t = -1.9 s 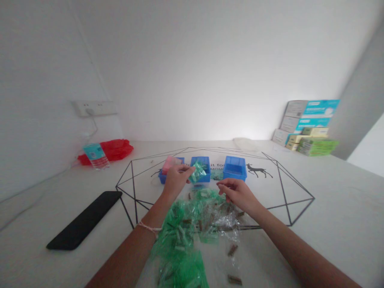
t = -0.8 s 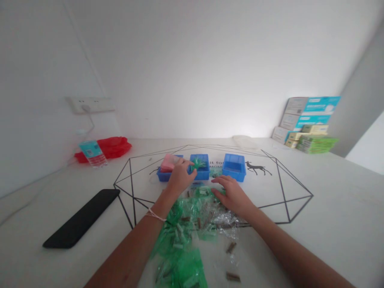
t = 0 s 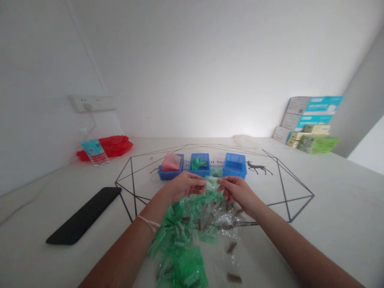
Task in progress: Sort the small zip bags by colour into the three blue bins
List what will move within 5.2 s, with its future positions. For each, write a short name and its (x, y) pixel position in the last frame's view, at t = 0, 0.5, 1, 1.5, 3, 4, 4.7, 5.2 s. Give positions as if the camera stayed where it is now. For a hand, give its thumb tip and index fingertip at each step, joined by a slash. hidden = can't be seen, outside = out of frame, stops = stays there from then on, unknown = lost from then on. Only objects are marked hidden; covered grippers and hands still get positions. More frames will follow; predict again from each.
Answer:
small green zip bag: (212, 183) (210, 179) (211, 183) (212, 181) (196, 164) stops
small green zip bag: hidden hidden hidden hidden (205, 193) (205, 192) (216, 183) (212, 184)
left hand: (209, 183)/(206, 183) (206, 180)/(205, 177) (207, 185)/(206, 179) (211, 182)/(208, 184) (191, 161)/(192, 163) (196, 167)/(195, 170) (215, 182)/(210, 183) (209, 190)/(208, 186)
right hand: (216, 179)/(219, 185) (218, 173)/(218, 181) (218, 185)/(216, 182) (213, 182)/(218, 191) (216, 184)/(214, 188) (209, 190)/(206, 191) (218, 178)/(221, 178) (222, 186)/(215, 183)

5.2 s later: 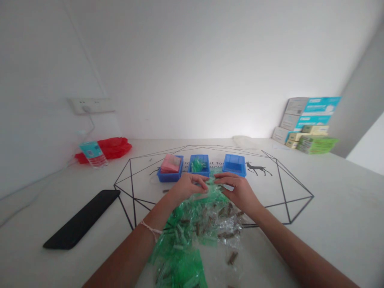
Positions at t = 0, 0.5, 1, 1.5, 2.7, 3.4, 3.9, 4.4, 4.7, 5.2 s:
small green zip bag: (211, 186) (210, 187) (209, 178) (185, 162) (194, 164) (198, 165) stops
small green zip bag: hidden hidden hidden hidden (218, 197) (221, 196) (221, 196) (221, 196) (219, 185) (215, 188)
left hand: (209, 192)/(207, 188) (210, 193)/(210, 183) (208, 180)/(204, 176) (185, 165)/(186, 160) (190, 166)/(191, 160) (192, 167)/(194, 169) (193, 172)/(198, 159) (198, 173)/(198, 168) (203, 172)/(203, 172) (209, 182)/(209, 187)
right hand: (221, 188)/(214, 185) (219, 189)/(213, 186) (214, 181)/(216, 177) (216, 183)/(216, 183) (219, 191)/(216, 188) (217, 200)/(217, 195) (217, 200)/(216, 195) (217, 200)/(217, 195) (219, 179)/(228, 181) (217, 183)/(216, 185)

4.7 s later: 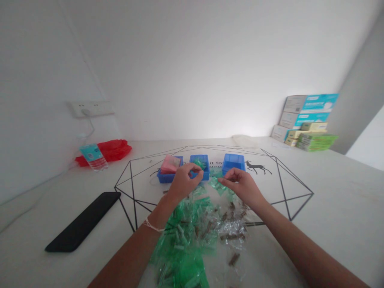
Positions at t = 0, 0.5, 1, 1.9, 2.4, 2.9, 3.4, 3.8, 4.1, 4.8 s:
small green zip bag: (218, 184) (214, 188) (214, 190) (210, 188) (210, 181) (183, 162) (191, 165) (198, 166) stops
small green zip bag: hidden hidden hidden hidden hidden hidden hidden (227, 191) (225, 191) (213, 187)
left hand: (202, 172)/(202, 172) (208, 182)/(208, 187) (214, 188)/(209, 188) (203, 195)/(205, 192) (209, 185)/(207, 183) (184, 166)/(180, 157) (189, 168)/(190, 162) (199, 175)/(195, 165) (198, 177)/(196, 163) (217, 188)/(212, 191)
right hand: (218, 179)/(227, 181) (216, 183)/(215, 185) (213, 185)/(218, 188) (217, 192)/(214, 191) (211, 189)/(214, 177) (212, 186)/(214, 183) (213, 186)/(214, 184) (225, 177)/(225, 177) (225, 191)/(229, 191) (215, 181)/(216, 186)

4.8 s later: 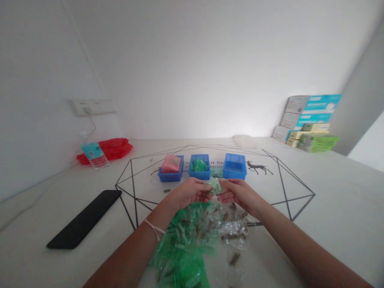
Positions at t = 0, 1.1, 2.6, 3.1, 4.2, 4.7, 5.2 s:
small green zip bag: (214, 186) (210, 187) (198, 165) stops
small green zip bag: (216, 173) (216, 173) (216, 173) (216, 173) (212, 187) (212, 185) (208, 188)
left hand: (218, 188)/(213, 190) (207, 191)/(210, 180) (193, 168)/(196, 166) (196, 172)/(195, 167) (213, 185)/(209, 185) (210, 186)/(207, 180) (205, 196)/(208, 183)
right hand: (216, 181)/(217, 186) (218, 189)/(215, 185) (221, 184)/(219, 188) (211, 187)/(214, 177) (214, 179)/(219, 188) (214, 189)/(217, 183) (218, 191)/(215, 194)

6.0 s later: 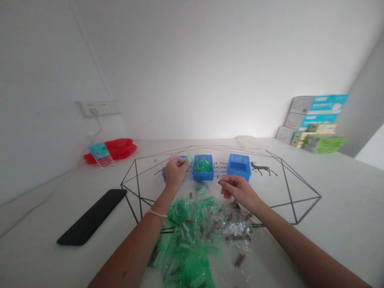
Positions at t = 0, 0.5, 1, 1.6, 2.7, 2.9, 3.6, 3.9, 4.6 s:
small green zip bag: (189, 161) (191, 162) (199, 165) (203, 165) (203, 165) (203, 165) (203, 165) (203, 165) hidden
small green zip bag: (203, 191) (203, 191) (203, 191) (203, 191) (216, 178) (217, 181) (214, 184) (213, 187) (188, 159)
left hand: (187, 161)/(186, 163) (192, 163)/(192, 159) (193, 167)/(196, 164) (197, 170)/(197, 167) (213, 178)/(211, 180) (216, 183)/(212, 184) (211, 189)/(210, 181) (211, 191)/(211, 180) (190, 160)/(188, 160)
right hand: (217, 182)/(220, 185) (216, 191)/(211, 189) (209, 198)/(207, 200) (208, 200)/(207, 196) (219, 177)/(219, 188) (219, 175)/(220, 190) (218, 189)/(217, 184) (217, 190)/(215, 184) (217, 181)/(218, 189)

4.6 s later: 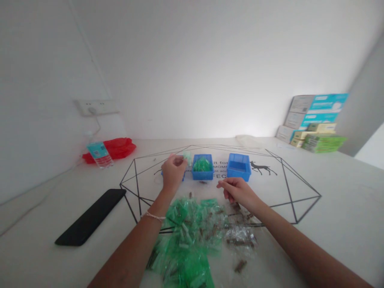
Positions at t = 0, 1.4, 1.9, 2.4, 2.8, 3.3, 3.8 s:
small green zip bag: (187, 158) (203, 165) (203, 165) (203, 165) (203, 165) (203, 165) hidden
small green zip bag: (209, 205) (214, 189) (215, 187) (216, 189) (214, 182) (214, 185) (191, 160)
left hand: (190, 159)/(188, 160) (214, 181)/(210, 186) (214, 186)/(210, 185) (216, 186)/(211, 185) (213, 189)/(210, 181) (212, 193)/(212, 185) (191, 163)/(190, 167)
right hand: (216, 181)/(217, 189) (214, 188)/(217, 182) (219, 186)/(219, 185) (217, 187)/(222, 190) (220, 187)/(219, 181) (217, 189)/(217, 190) (217, 183)/(220, 190)

